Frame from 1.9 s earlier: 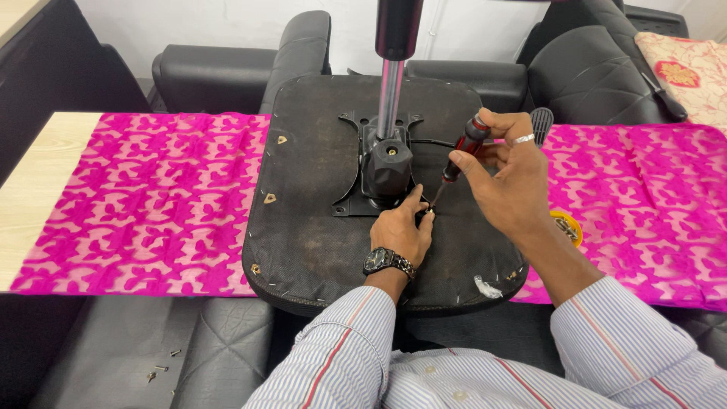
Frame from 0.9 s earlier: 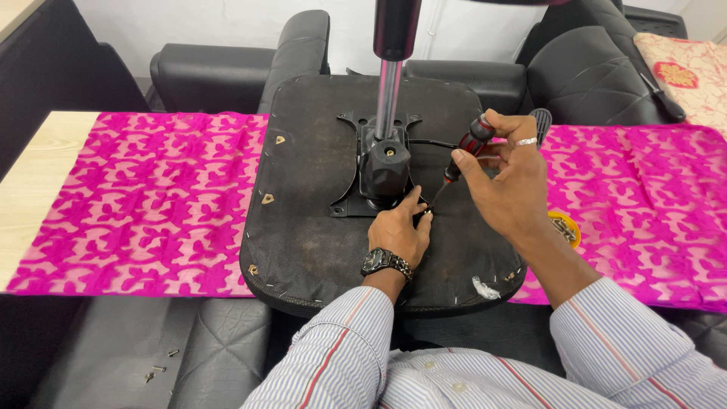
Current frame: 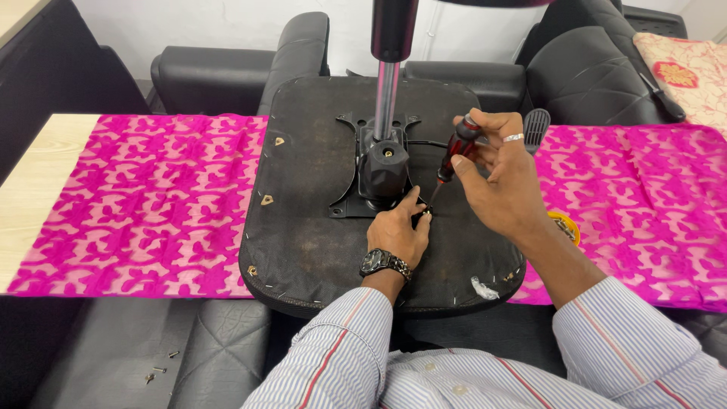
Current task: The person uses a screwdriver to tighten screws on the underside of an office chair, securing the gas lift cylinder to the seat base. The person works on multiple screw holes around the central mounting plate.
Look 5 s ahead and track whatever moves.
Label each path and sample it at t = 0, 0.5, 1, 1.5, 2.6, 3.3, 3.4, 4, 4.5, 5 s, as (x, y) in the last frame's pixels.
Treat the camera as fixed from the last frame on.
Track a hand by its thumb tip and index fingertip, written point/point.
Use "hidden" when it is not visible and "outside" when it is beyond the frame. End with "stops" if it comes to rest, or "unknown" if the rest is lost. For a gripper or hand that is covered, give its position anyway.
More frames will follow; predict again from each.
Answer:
right hand: (454, 158)/(473, 116) (448, 157)/(466, 120) (446, 158)/(468, 126) (446, 149)/(468, 122) (444, 152)/(465, 128) (445, 151)/(463, 122) (439, 155)/(463, 130) (450, 148)/(472, 126) (450, 152)/(473, 122) (459, 151)/(479, 121)

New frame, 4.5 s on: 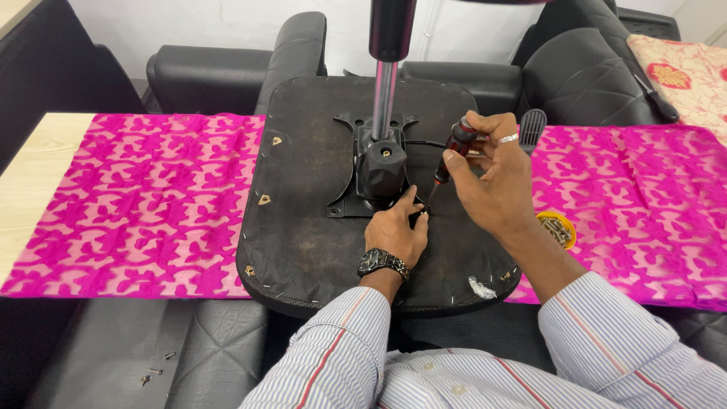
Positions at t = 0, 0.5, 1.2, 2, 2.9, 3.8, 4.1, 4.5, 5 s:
red and black screwdriver: (451, 156) (457, 156) (461, 161) (450, 158) (449, 156) (438, 150) (504, 155) (478, 216) (463, 226)
left hand: (422, 217)/(413, 186) (423, 216)/(412, 184) (422, 217)/(412, 185) (420, 216)/(412, 186) (414, 218)/(413, 187) (415, 218)/(414, 188) (411, 223)/(410, 190) (441, 242)/(435, 221) (447, 241)/(430, 233)
right hand: (446, 152)/(469, 122) (455, 150)/(475, 121) (457, 154)/(487, 127) (443, 153)/(471, 128) (446, 150)/(466, 121) (434, 146)/(457, 121) (538, 122)/(562, 115) (504, 193)/(515, 192) (478, 204)/(478, 204)

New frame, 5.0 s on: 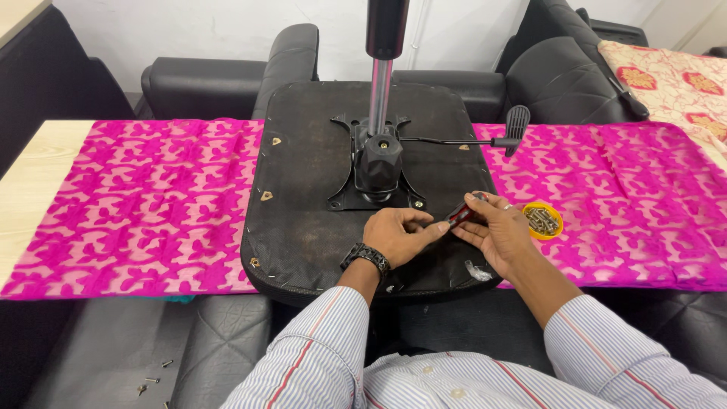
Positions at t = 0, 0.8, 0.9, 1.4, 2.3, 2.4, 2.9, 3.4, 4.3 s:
red and black screwdriver: (458, 217) (443, 216) (438, 216) (440, 213) (442, 214) (441, 215) (434, 205) (397, 196) (390, 199)
small metal screw: hidden hidden hidden hidden hidden hidden (457, 204) (421, 218) (402, 229)
left hand: (443, 230)/(427, 225) (435, 232)/(420, 231) (435, 237)/(419, 233) (436, 232)/(422, 231) (435, 234)/(422, 228) (435, 233)/(422, 228) (426, 233)/(418, 216) (412, 220)/(410, 223) (400, 231)/(396, 239)
right hand: (472, 196)/(472, 197) (459, 202)/(455, 201) (454, 207)/(457, 200) (535, 211)/(540, 209) (538, 204)/(550, 201) (544, 201)/(552, 198) (464, 209)/(461, 203) (422, 225)/(422, 197) (397, 184)/(408, 150)

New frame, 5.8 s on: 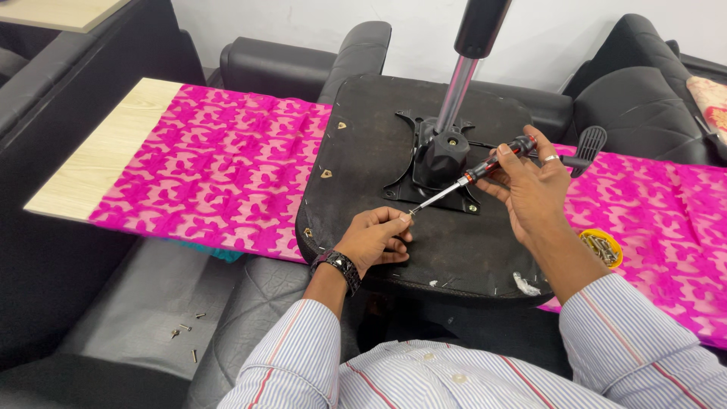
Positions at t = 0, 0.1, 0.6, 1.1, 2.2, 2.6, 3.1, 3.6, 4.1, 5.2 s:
red and black screwdriver: (482, 169) (479, 168) (510, 144) (505, 73) (502, 103) (501, 101) (519, 134) (539, 115) (539, 99) (469, 104)
small metal screw: (411, 214) (411, 214) (408, 195) (400, 194) (386, 154) (395, 143) (411, 128) (419, 128) hidden (404, 111)
chair base with gas lift cylinder: (480, 27) (480, 27) (480, 27) outside outside outside (505, 12) stops
left hand: (409, 218)/(410, 226) (407, 215)/(412, 224) (405, 190)/(409, 201) (398, 188)/(400, 199) (384, 154)/(391, 164) (392, 141)/(397, 153) (411, 128)/(410, 133) (417, 126)/(419, 128) (406, 123)/(402, 122) (406, 109)/(409, 104)
right hand: (503, 150)/(525, 130) (502, 148)/(524, 128) (530, 94)/(533, 74) (466, 18)/(489, 20) (468, 36)/(483, 36) (465, 35)/(479, 38) (525, 96)/(532, 79) (563, 93)/(570, 95) (559, 82)/(587, 90) (493, 87)/(520, 89)

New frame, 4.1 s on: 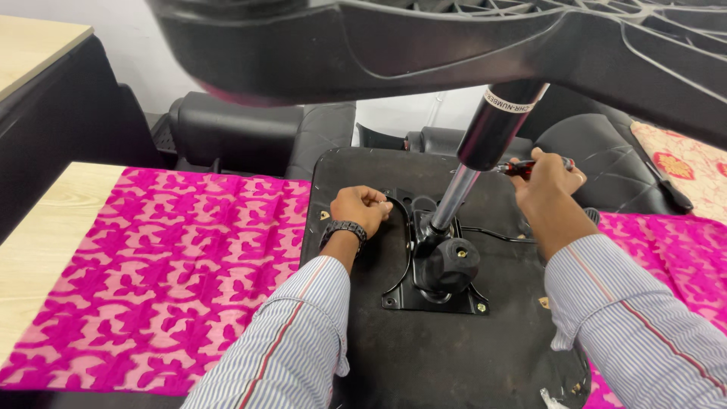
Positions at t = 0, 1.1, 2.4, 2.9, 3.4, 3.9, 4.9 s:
red and black screwdriver: (519, 168) (450, 177) (432, 150) (427, 147) (419, 144) (406, 140) (406, 136)
left hand: (388, 205)/(384, 202) (385, 184)/(387, 178) (383, 188)/(385, 182) (384, 184)/(387, 177) (383, 186)/(388, 180) (385, 186)/(385, 180) (381, 196)/(384, 177)
right hand: (538, 155)/(565, 160) (475, 163)/(500, 160) (447, 139)/(462, 126) (437, 133)/(446, 123) (426, 127)/(447, 114) (413, 123)/(413, 117) (412, 122)/(428, 112)

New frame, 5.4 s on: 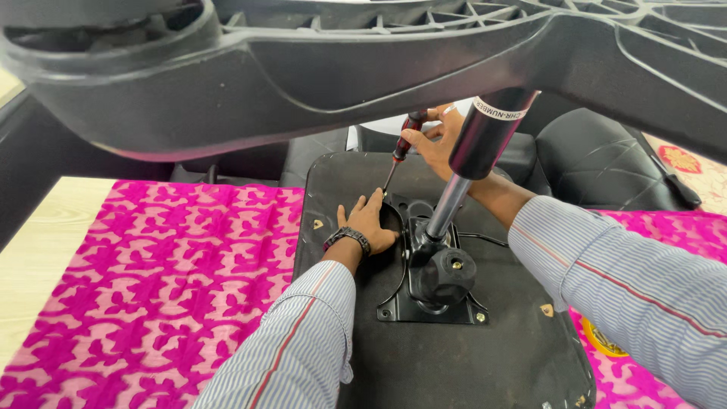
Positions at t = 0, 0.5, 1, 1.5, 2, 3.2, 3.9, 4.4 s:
chair base with gas lift cylinder: (487, 135) (491, 134) (494, 133) (507, 132) stops
left hand: (396, 236)/(377, 189) (517, 118)/(470, 112) (522, 91)/(489, 104) (515, 85)/(471, 133) (415, 208)/(386, 176) (422, 210)/(390, 199) stops
right hand: (408, 133)/(423, 116) (434, 120)/(419, 122) (414, 134)/(403, 135) (426, 132)/(413, 135) (427, 128)/(435, 103) (413, 132)/(427, 103) (411, 121)/(423, 100) (409, 124)/(421, 104)

